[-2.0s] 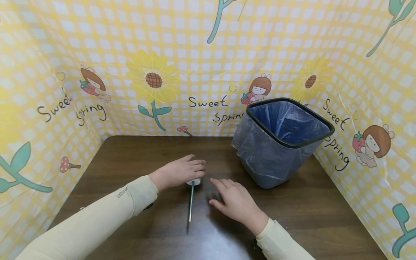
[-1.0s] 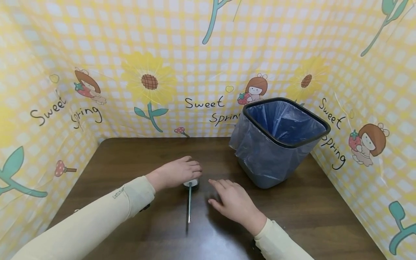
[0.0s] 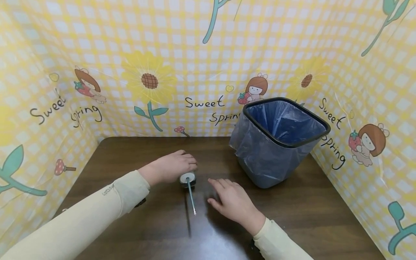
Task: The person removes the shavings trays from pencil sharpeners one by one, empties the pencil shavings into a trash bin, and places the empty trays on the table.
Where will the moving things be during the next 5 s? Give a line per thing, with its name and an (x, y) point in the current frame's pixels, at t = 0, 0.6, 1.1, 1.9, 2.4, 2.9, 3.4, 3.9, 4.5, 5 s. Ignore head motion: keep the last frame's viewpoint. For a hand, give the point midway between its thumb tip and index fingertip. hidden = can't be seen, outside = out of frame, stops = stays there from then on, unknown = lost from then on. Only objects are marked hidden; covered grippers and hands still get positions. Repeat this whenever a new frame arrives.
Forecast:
right hand: (202, 188) (201, 188) (201, 187) (200, 186) (197, 185) (198, 183) (198, 186) (195, 185) stops

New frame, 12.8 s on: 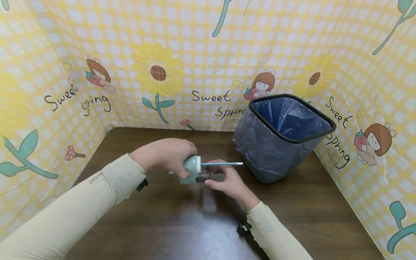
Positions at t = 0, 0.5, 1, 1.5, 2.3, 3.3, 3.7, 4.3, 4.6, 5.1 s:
mint green pencil sharpener with pencil: (190, 168) (190, 167) (189, 167) (189, 166) (188, 164) (186, 162) stops
left hand: (186, 166) (186, 165) (185, 165) (185, 164) (184, 162) (181, 159) stops

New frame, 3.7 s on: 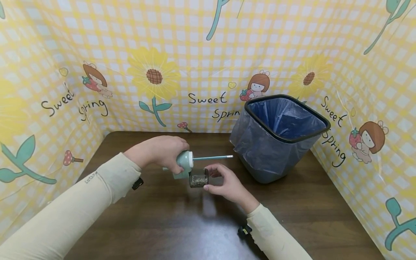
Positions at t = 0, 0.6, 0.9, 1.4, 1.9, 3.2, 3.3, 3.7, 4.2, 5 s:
mint green pencil sharpener with pencil: (183, 163) (183, 162) (183, 162) (183, 162) (182, 164) (182, 168) (182, 169) (181, 169) (181, 172) (181, 174)
left hand: (179, 161) (179, 160) (178, 160) (178, 161) (178, 162) (177, 166) (177, 166) (177, 166) (177, 168) (176, 171)

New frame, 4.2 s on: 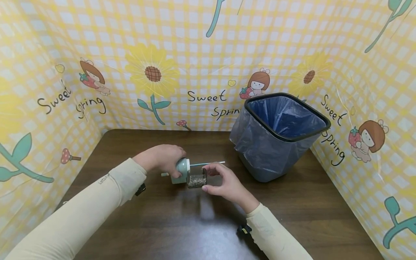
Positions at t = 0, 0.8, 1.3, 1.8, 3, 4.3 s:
left hand: (176, 167) (176, 169) (176, 170) (176, 173) stops

